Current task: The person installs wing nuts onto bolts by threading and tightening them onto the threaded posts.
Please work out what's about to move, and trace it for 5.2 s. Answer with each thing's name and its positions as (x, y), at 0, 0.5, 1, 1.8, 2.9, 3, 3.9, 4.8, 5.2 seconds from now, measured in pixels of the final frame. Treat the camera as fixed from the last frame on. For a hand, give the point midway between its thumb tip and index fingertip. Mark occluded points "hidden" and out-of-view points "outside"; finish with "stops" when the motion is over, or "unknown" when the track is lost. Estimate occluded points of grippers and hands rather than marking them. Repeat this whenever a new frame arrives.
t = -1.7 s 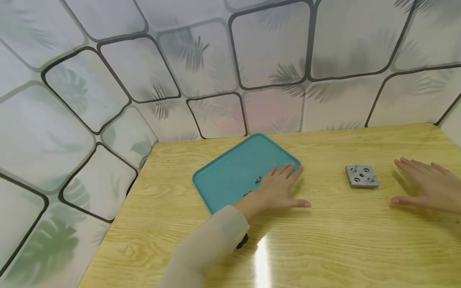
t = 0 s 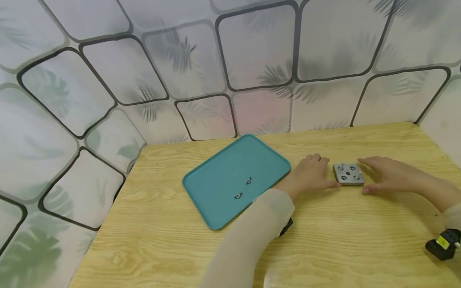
square metal plate with threaded posts: (349, 174) (349, 174) (348, 175) (344, 178) (336, 183) (336, 183) (330, 190) (325, 198) (320, 201)
left hand: (334, 173) (338, 174) (339, 175) (335, 180) (326, 185) (326, 186) (321, 192) (315, 199) (310, 203)
right hand: (360, 175) (358, 176) (356, 177) (351, 181) (343, 186) (343, 186) (337, 194) (332, 201) (327, 204)

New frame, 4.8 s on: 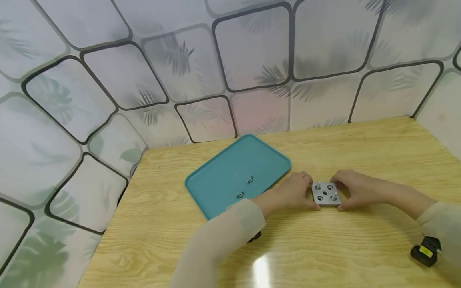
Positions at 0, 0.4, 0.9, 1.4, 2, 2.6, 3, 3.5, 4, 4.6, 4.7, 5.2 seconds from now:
square metal plate with threaded posts: (326, 194) (321, 197) (315, 201) (308, 205) (300, 208) (292, 210) stops
left hand: (316, 196) (311, 199) (306, 203) (298, 207) (290, 210) (283, 213) stops
right hand: (332, 197) (328, 200) (322, 203) (316, 207) (306, 210) (299, 212) stops

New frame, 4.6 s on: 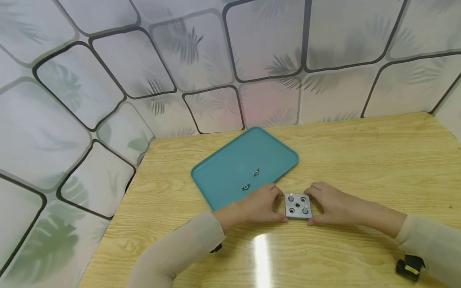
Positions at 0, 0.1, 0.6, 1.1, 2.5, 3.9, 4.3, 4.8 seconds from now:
square metal plate with threaded posts: (297, 206) (297, 206) (297, 205) (296, 207) (289, 215) stops
metal wing nut: (256, 172) (256, 172) (256, 172) (256, 172) (256, 172) (256, 171) (260, 170) (275, 177)
left hand: (285, 207) (284, 207) (288, 207) (286, 208) (280, 215) stops

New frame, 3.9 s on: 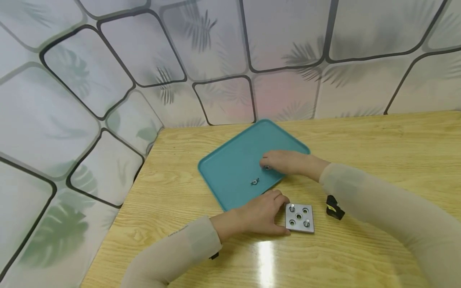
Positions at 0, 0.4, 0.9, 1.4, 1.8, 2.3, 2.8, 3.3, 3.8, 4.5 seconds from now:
metal wing nut: (267, 167) (271, 167) (288, 176) (301, 195) (305, 217) (306, 221) stops
right hand: (266, 170) (271, 170) (288, 179) (301, 196) (307, 215) (308, 221) (305, 222) (301, 222) (302, 228) (303, 227)

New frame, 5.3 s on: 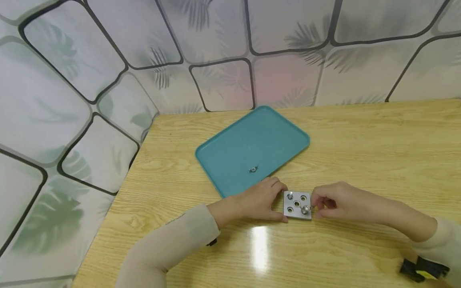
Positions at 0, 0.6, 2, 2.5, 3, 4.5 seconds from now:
right hand: (313, 212) (309, 213) (311, 213) (311, 211) (304, 208) (301, 212)

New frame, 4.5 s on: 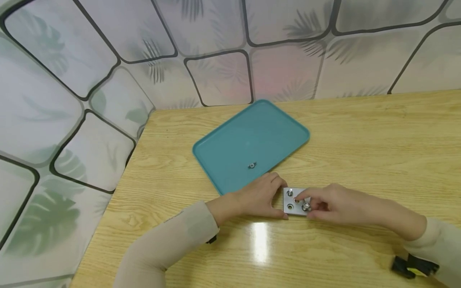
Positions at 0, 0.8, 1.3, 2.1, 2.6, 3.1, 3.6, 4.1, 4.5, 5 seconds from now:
right hand: (301, 210) (311, 212) (311, 211) (307, 209) (313, 212) (308, 206) (308, 207) (313, 212) (309, 211) (306, 210)

